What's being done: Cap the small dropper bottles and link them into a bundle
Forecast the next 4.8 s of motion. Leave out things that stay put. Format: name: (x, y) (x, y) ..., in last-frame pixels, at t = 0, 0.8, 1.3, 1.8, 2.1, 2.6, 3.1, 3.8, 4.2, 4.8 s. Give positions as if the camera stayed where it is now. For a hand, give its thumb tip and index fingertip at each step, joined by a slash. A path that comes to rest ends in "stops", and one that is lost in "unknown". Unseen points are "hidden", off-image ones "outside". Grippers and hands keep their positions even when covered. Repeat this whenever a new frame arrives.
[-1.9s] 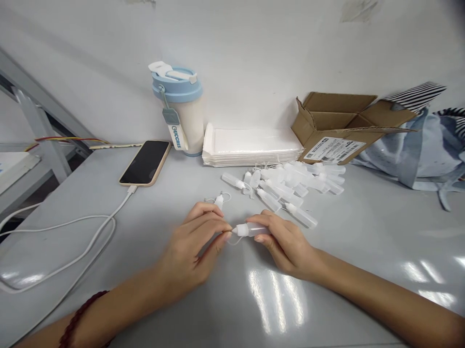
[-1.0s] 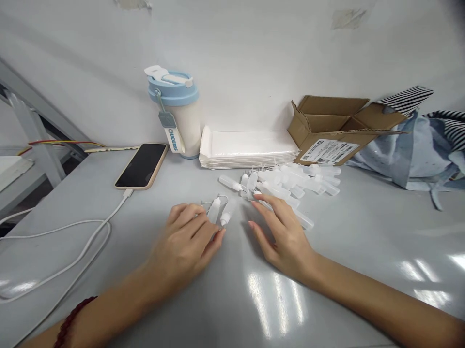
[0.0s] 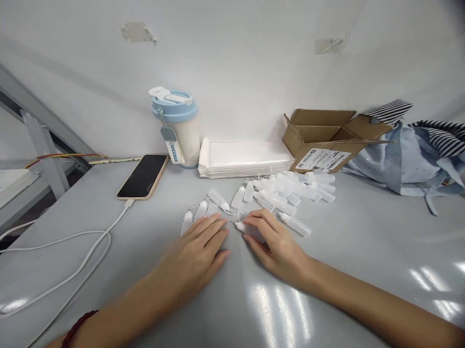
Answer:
small translucent dropper bottle: (251, 230) (251, 229) (250, 231) (248, 239) stops
left hand: (227, 249)/(231, 232) (214, 229)/(225, 227) (218, 234)/(226, 234) (219, 238)/(226, 239) (219, 238)/(226, 238) (219, 241)/(227, 240) (219, 239)/(228, 237) (218, 237)/(231, 223) (220, 238)/(231, 239) (222, 240)/(232, 247)
right hand: (251, 235)/(241, 224) (259, 235)/(246, 224) (258, 237)/(244, 227) (260, 242)/(242, 237) (261, 241)/(243, 235) (262, 244)/(241, 239) (264, 246)/(242, 247) (255, 243)/(240, 239) (258, 241)/(244, 235) (250, 245)/(239, 238)

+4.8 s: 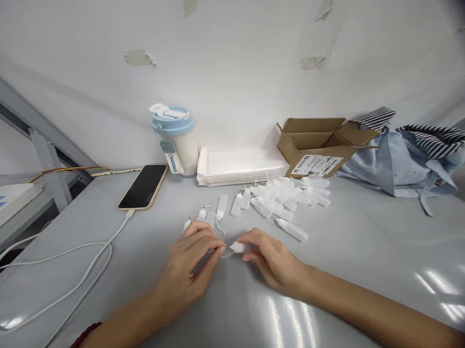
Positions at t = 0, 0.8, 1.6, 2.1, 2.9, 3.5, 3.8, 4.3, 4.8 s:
small translucent dropper bottle: (246, 247) (242, 247) (244, 248) (245, 251) (243, 254) (250, 235) (249, 230) (247, 232) (245, 238)
small translucent dropper bottle: (222, 206) (222, 206) (222, 206) (222, 206) (222, 206) (222, 206) (222, 206) (210, 222) (217, 224)
left hand: (220, 249)/(229, 255) (218, 245)/(226, 251) (221, 249)/(230, 249) (220, 250)/(232, 254) (221, 252)/(232, 258) (215, 238)/(225, 229) (216, 245)/(223, 237) (206, 235)/(217, 212) (208, 255)/(225, 222)
right hand: (247, 253)/(237, 245) (245, 252)/(238, 245) (245, 252)/(237, 247) (245, 255)/(237, 249) (245, 259)/(235, 255) (248, 241)/(245, 232) (248, 234)/(245, 222) (249, 232)/(244, 223) (247, 240)/(242, 235)

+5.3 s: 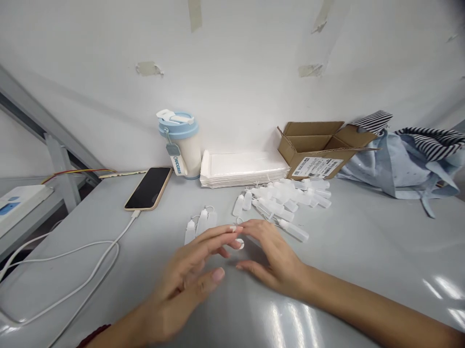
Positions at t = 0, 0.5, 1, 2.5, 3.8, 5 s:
small translucent dropper bottle: (238, 234) (254, 244) (256, 243) (251, 251) (248, 253) (248, 260)
left hand: (220, 267)/(239, 239) (212, 230)/(226, 221) (223, 238)/(224, 230) (228, 248)/(229, 260) (223, 254)/(230, 260) (225, 260)/(231, 261)
right hand: (239, 265)/(236, 232) (252, 254)/(240, 236) (253, 250)/(242, 232) (249, 259)/(237, 242) (248, 258)/(235, 246) (251, 259)/(238, 246)

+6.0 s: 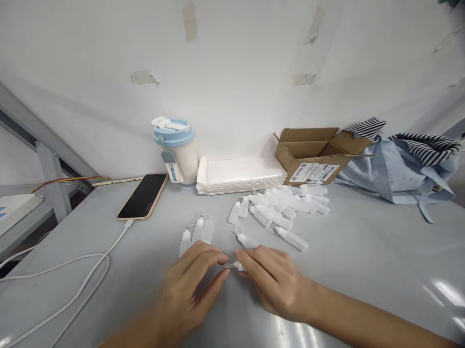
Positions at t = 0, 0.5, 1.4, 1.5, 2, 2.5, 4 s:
small translucent dropper bottle: (247, 243) (247, 243) (247, 243) (247, 243) (247, 243) (247, 243) (235, 258)
small translucent dropper bottle: (243, 268) (242, 269) (241, 273) (242, 271) (242, 271) (241, 273) (216, 240)
left hand: (220, 267)/(230, 265) (222, 269)/(231, 271) (223, 272)/(231, 271) (221, 272)/(230, 271) (219, 270)/(229, 273) (220, 271)/(231, 279) (215, 246)/(218, 226)
right hand: (250, 268)/(235, 254) (252, 269)/(235, 257) (247, 271)/(231, 259) (248, 270)/(233, 259) (249, 269)/(234, 259) (247, 274)/(230, 261) (238, 271)/(235, 249)

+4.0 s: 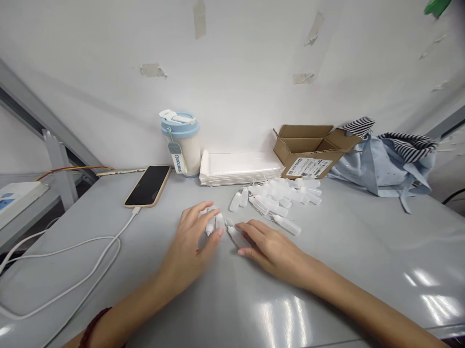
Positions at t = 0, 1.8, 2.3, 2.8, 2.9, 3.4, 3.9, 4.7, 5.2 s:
small translucent dropper bottle: (288, 225) (261, 244) (255, 247) (257, 246) (256, 246) (256, 246) (254, 252) (255, 256) (252, 243)
left hand: (219, 228)/(222, 211) (213, 284)/(215, 290) (230, 248)/(229, 235) (227, 243)/(229, 256) (227, 246)/(229, 248) (225, 243)/(227, 265) (230, 250)/(235, 270) (234, 259)/(234, 282) (227, 249)/(229, 269)
right hand: (240, 250)/(236, 232) (251, 247)/(259, 246) (250, 253)/(250, 245) (250, 253)/(252, 244) (251, 253)/(252, 244) (251, 253)/(253, 245) (250, 259)/(250, 251) (254, 264)/(252, 257) (258, 253)/(252, 233)

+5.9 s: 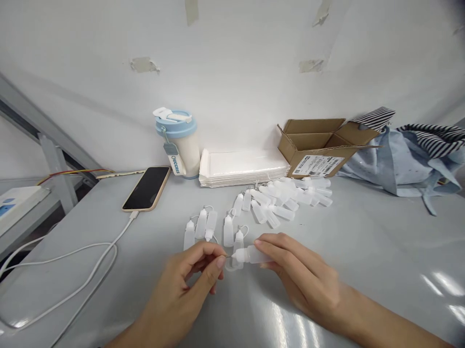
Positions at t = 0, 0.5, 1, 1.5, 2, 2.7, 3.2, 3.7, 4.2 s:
small translucent dropper bottle: (252, 254) (251, 259) (252, 254) (250, 259) (249, 255) (248, 256) (204, 213) (223, 220) (207, 221)
left hand: (224, 255)/(227, 270) (227, 263)/(230, 276) (223, 251)/(228, 275) (228, 258)/(228, 282) (226, 251)/(229, 273) (229, 257)/(226, 281) (206, 229)/(201, 250) (216, 236)/(215, 257) (216, 235)/(206, 258)
right hand: (272, 259)/(255, 247) (271, 263)/(255, 251) (272, 259)/(257, 247) (267, 261)/(253, 253) (268, 258)/(255, 249) (265, 259)/(251, 248) (253, 235)/(253, 207) (255, 232)/(260, 211) (257, 233)/(265, 217)

